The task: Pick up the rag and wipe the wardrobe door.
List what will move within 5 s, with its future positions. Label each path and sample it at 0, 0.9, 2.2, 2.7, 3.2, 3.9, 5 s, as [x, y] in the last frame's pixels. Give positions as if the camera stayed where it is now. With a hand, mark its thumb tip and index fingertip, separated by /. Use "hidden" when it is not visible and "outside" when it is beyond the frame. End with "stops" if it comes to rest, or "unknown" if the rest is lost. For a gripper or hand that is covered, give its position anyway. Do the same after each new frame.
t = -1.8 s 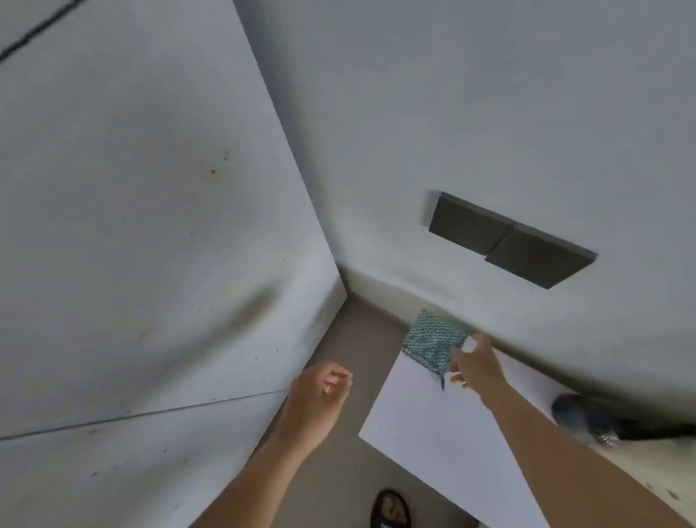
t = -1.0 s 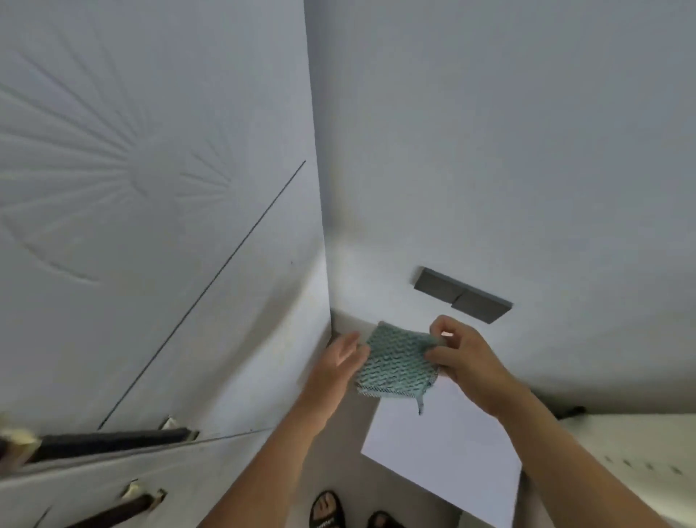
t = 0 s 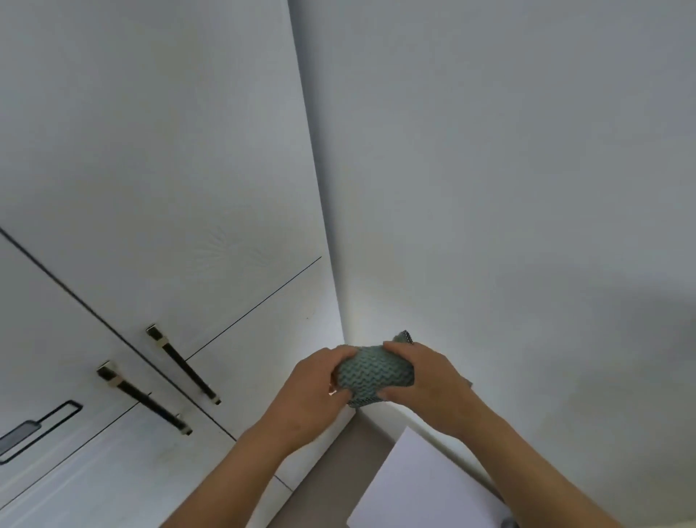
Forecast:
teal knitted rag: [373, 372] [307, 413] [304, 347] [340, 320] [339, 306] [338, 310] [322, 300]
left hand: [348, 389]/[358, 349] [282, 409]/[281, 409] [293, 356]/[295, 350] [194, 378]/[192, 371] [197, 374]/[206, 368] [204, 429]/[137, 425] [192, 402]/[126, 415]
right hand: [376, 388]/[379, 344] [316, 403]/[315, 406] [304, 369]/[301, 352] [332, 330]/[336, 328] [331, 321]/[332, 312] [334, 330]/[336, 313] [317, 318]/[318, 301]

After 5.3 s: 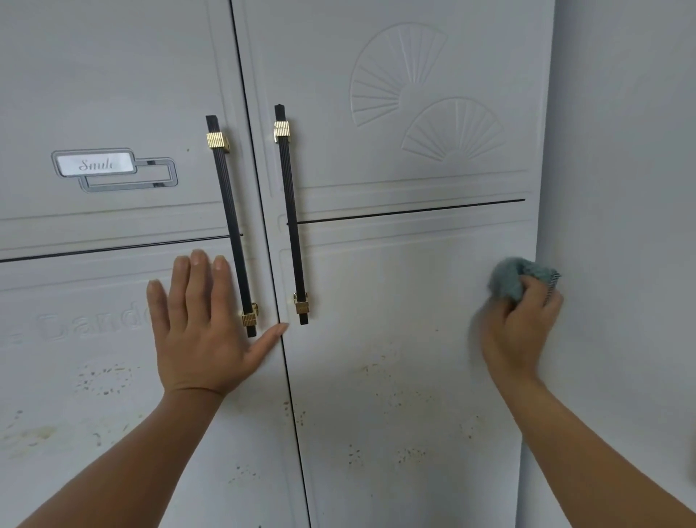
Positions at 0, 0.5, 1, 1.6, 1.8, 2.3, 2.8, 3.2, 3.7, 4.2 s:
teal knitted rag: [522, 281] [462, 305] [417, 343] [337, 385] [336, 328] [316, 398] [316, 412] [324, 418] [351, 394] [377, 381]
left hand: [277, 314]/[208, 257] [277, 313]/[208, 257] [277, 313]/[209, 257] [276, 314]/[208, 259] [275, 313]/[208, 260] [293, 421]/[250, 370] stops
right hand: [505, 295]/[510, 282] [454, 322]/[453, 296] [430, 348]/[414, 326] [351, 378]/[331, 368] [345, 338]/[332, 318] [327, 393]/[313, 384] [319, 409]/[314, 400] [327, 413]/[318, 408] [356, 389]/[342, 378] [379, 381]/[365, 370]

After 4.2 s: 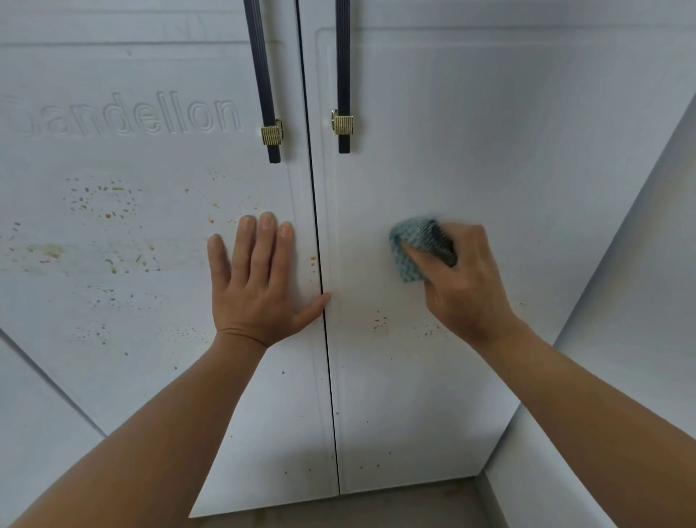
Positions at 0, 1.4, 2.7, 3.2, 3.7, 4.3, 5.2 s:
teal knitted rag: [421, 248] [465, 256] [473, 269] [438, 296] [584, 272] [499, 282] [564, 268]
left hand: [321, 278]/[270, 217] [321, 278]/[269, 218] [319, 278]/[269, 218] [321, 280]/[269, 219] [328, 347]/[279, 286] [328, 335]/[276, 285] [329, 333]/[278, 284]
right hand: [423, 249]/[408, 234] [460, 271]/[450, 242] [473, 281]/[462, 255] [440, 306]/[428, 282] [569, 292]/[573, 254] [496, 290]/[489, 266] [548, 281]/[551, 255]

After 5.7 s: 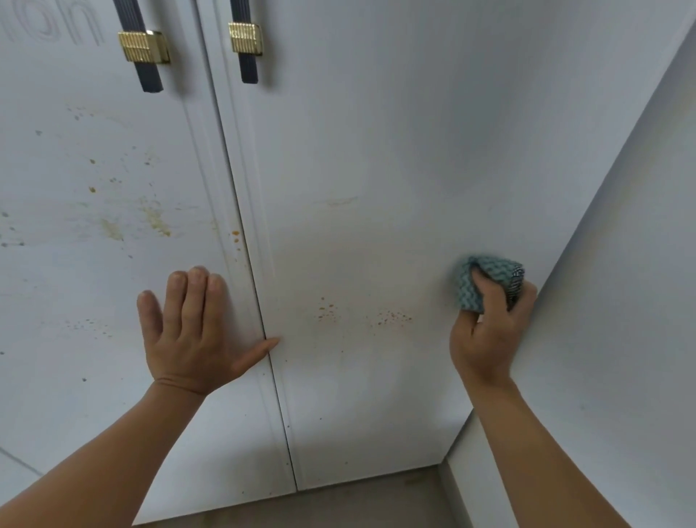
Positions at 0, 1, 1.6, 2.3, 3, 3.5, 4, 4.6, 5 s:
teal knitted rag: [489, 283] [536, 300] [496, 309] [487, 301] [421, 305] [411, 301] [371, 306] [333, 322] [291, 291]
left hand: [271, 323]/[201, 266] [270, 324]/[202, 268] [270, 324]/[202, 268] [272, 325]/[203, 269] [272, 325]/[203, 270] [273, 325]/[204, 271] [260, 321]/[205, 274] [263, 321]/[206, 274] [257, 320]/[209, 275]
right hand: [479, 297]/[472, 270] [514, 317]/[521, 287] [481, 326]/[487, 294] [465, 321]/[473, 287] [418, 317]/[414, 287] [398, 316]/[396, 284] [365, 318]/[357, 288] [331, 326]/[319, 302] [296, 285]/[279, 266]

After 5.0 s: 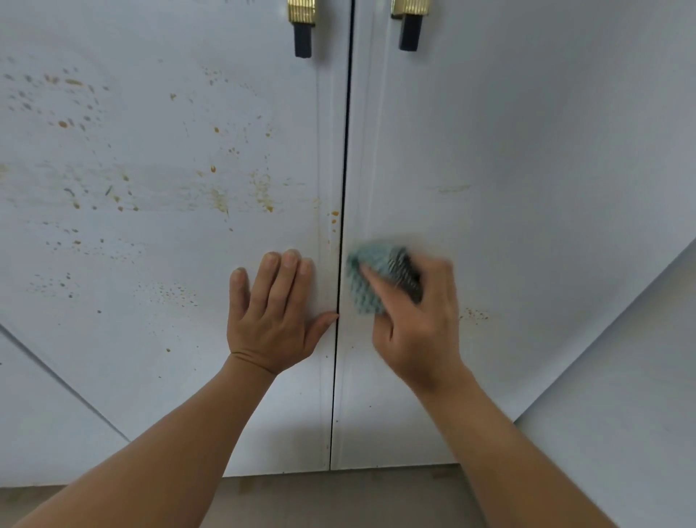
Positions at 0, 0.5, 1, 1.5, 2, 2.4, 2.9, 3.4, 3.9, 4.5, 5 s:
teal knitted rag: [383, 278] [366, 313] [384, 323] [597, 373] [609, 335] [605, 333] [523, 343] [472, 349] [477, 353] [539, 338] [547, 326]
right hand: [389, 272]/[371, 251] [379, 308]/[360, 291] [382, 338]/[374, 307] [575, 392]/[585, 357] [582, 354]/[602, 326] [579, 349]/[595, 323] [513, 361]/[516, 332] [474, 369]/[471, 341] [472, 371]/[472, 342] [518, 348]/[538, 328] [527, 335]/[552, 317]

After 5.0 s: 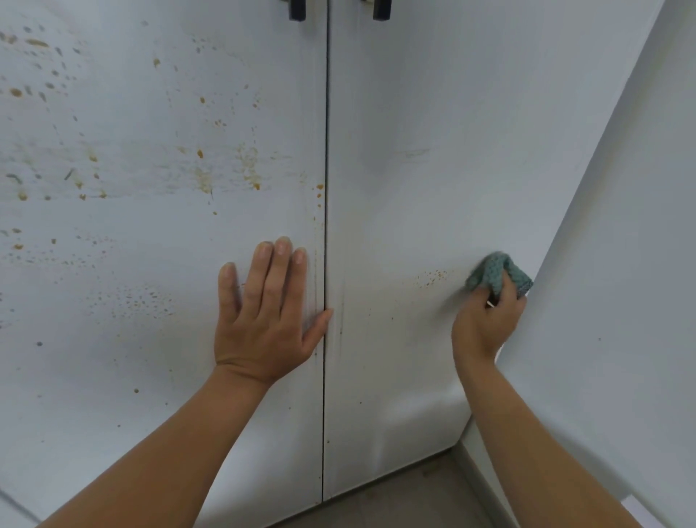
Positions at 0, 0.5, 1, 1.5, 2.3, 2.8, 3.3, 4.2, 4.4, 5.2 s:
teal knitted rag: [499, 275] [502, 271] [490, 283] [464, 285] [380, 326] [352, 348] [348, 369] [362, 381] [373, 348] [383, 366]
left hand: [317, 298]/[282, 247] [318, 298]/[284, 246] [318, 299]/[284, 248] [318, 299]/[283, 248] [309, 299]/[290, 249] [303, 301]/[288, 252] [304, 312]/[301, 271] [305, 332]/[310, 304] [307, 335]/[306, 305] [307, 340]/[307, 313]
right hand: [487, 287]/[501, 268] [484, 284]/[497, 259] [472, 300]/[479, 275] [452, 304]/[453, 277] [376, 334]/[368, 306] [345, 356]/[344, 329] [336, 374]/[340, 351] [349, 381]/[357, 367] [357, 351]/[366, 334] [372, 363]/[379, 351]

